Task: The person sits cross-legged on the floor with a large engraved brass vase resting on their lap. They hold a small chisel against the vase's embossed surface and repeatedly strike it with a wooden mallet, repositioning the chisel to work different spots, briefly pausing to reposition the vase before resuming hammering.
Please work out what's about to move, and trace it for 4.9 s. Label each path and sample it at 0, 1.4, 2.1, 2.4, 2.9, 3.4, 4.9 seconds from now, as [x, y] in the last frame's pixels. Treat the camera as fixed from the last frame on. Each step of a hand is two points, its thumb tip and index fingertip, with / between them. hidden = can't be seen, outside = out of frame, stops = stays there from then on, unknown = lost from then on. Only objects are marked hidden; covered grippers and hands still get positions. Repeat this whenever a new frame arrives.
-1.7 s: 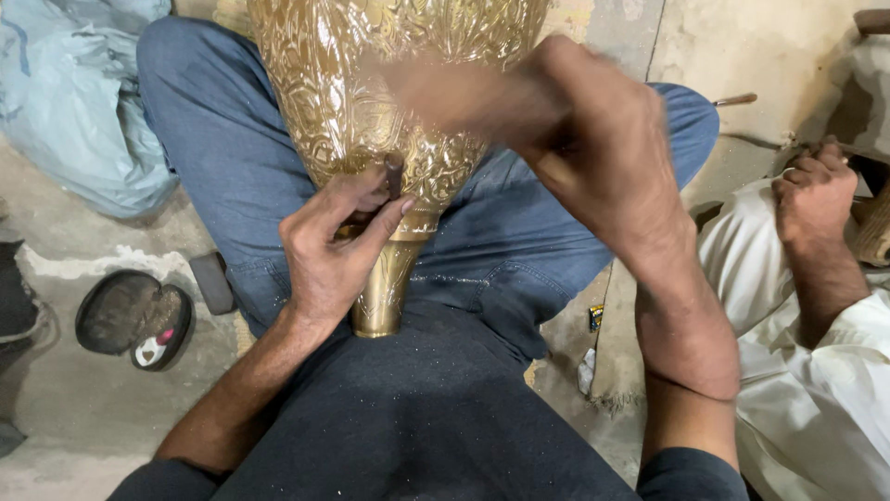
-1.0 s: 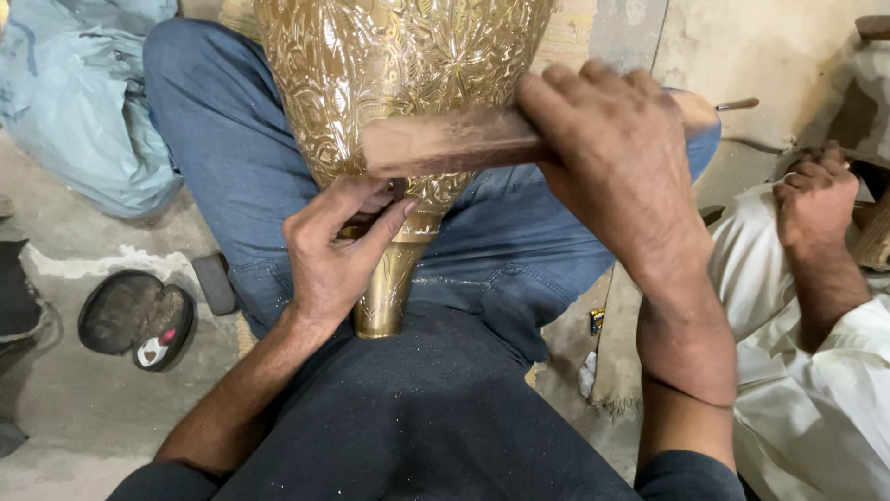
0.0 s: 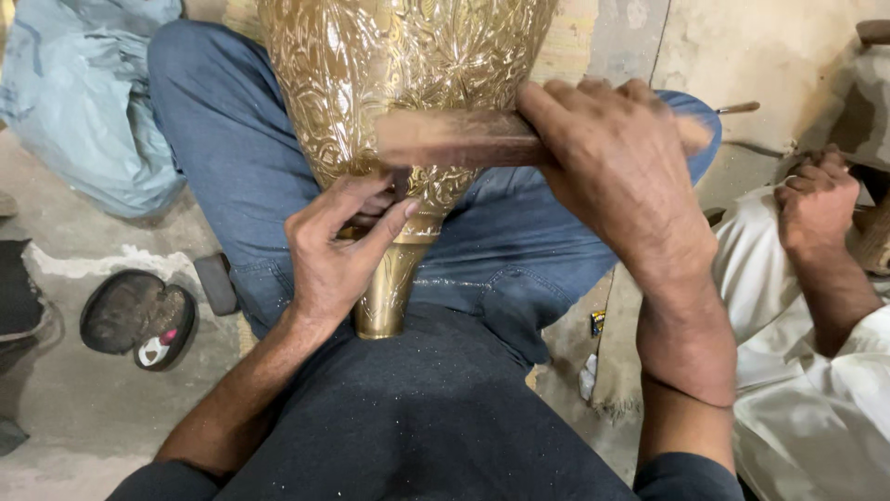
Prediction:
wooden stick mallet: [528, 138] [511, 136] [507, 150] [508, 143] [514, 133] [518, 136] [507, 112]
right hand: [532, 143]/[540, 108] [506, 136]/[530, 109] [512, 149]/[530, 118] [519, 153]/[527, 116] [527, 154]/[545, 128] [529, 161]/[539, 135] [510, 144]/[518, 101]

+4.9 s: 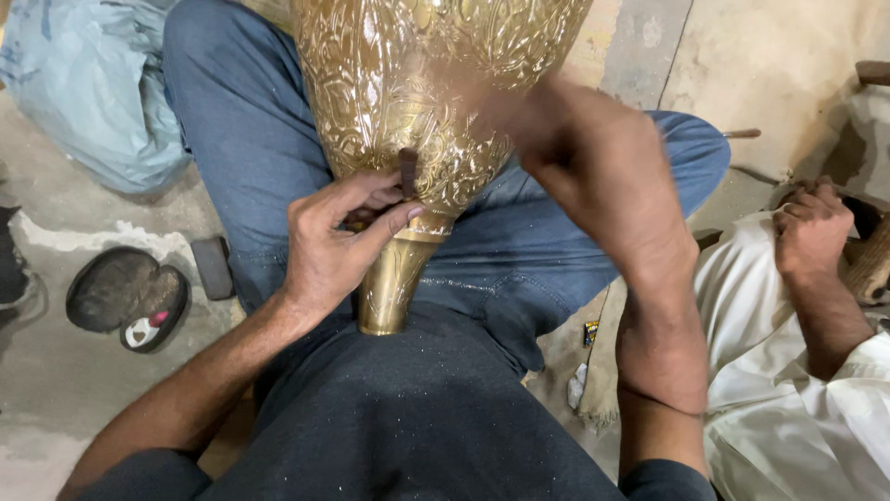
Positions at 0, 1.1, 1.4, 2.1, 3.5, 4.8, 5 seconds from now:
small metal chisel: [407, 174] [410, 173] [409, 180] [417, 188] [433, 181] [434, 188] [434, 188]
wooden stick mallet: [526, 117] [541, 97] [519, 136] [550, 118] [562, 159] [579, 173] [584, 160]
left hand: [410, 214]/[397, 176] [411, 212]/[401, 173] [409, 212]/[401, 174] [414, 220]/[407, 179] [415, 219]/[420, 181] stops
right hand: [525, 149]/[538, 107] [527, 136]/[543, 105] [531, 152]/[548, 119] [529, 146]/[555, 107] [543, 186]/[568, 161] [549, 206]/[561, 169] [551, 201]/[567, 167]

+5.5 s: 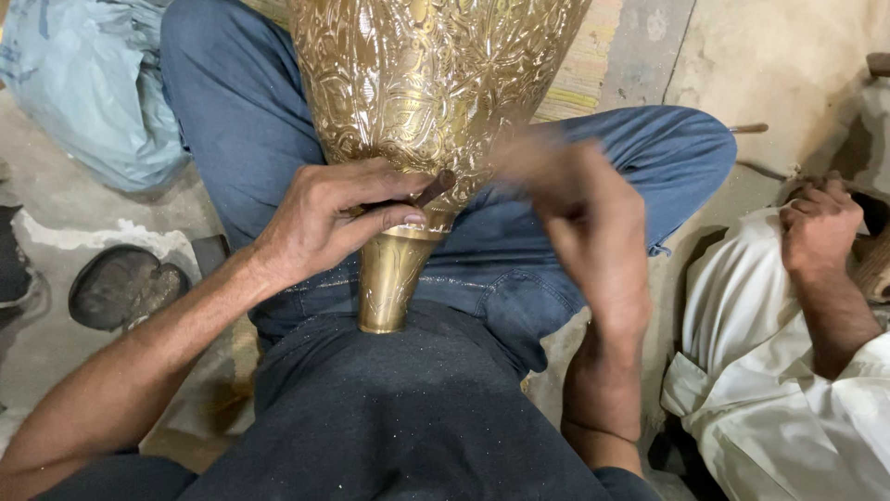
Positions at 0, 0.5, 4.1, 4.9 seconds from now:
small metal chisel: [434, 189] [427, 198] hidden [250, 151]
wooden stick mallet: [553, 170] [536, 194] [495, 293] [495, 293]
right hand: [540, 186]/[563, 175] [542, 204]/[559, 169] [520, 141]/[549, 78] [401, 301]/[395, 228]

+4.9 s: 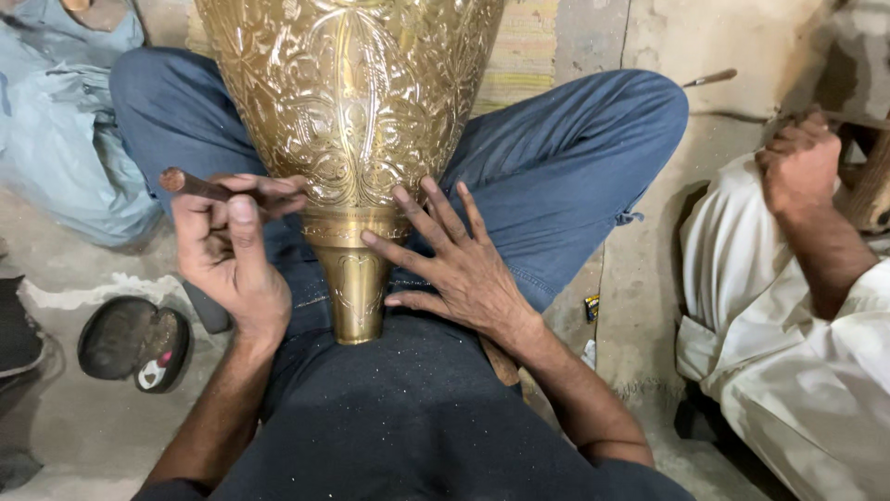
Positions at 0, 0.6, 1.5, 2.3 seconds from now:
small metal chisel: [206, 189] [267, 219] [324, 204] [386, 190]
wooden stick mallet: [487, 341] [473, 292] [498, 259] [501, 146]
left hand: [237, 203]/[244, 196] [295, 224]/[279, 222] [351, 222]/[333, 205] [395, 223]/[380, 184]
right hand: [388, 311]/[369, 239] [462, 275]/[471, 258] [497, 262]/[511, 250] [502, 184]/[516, 132]

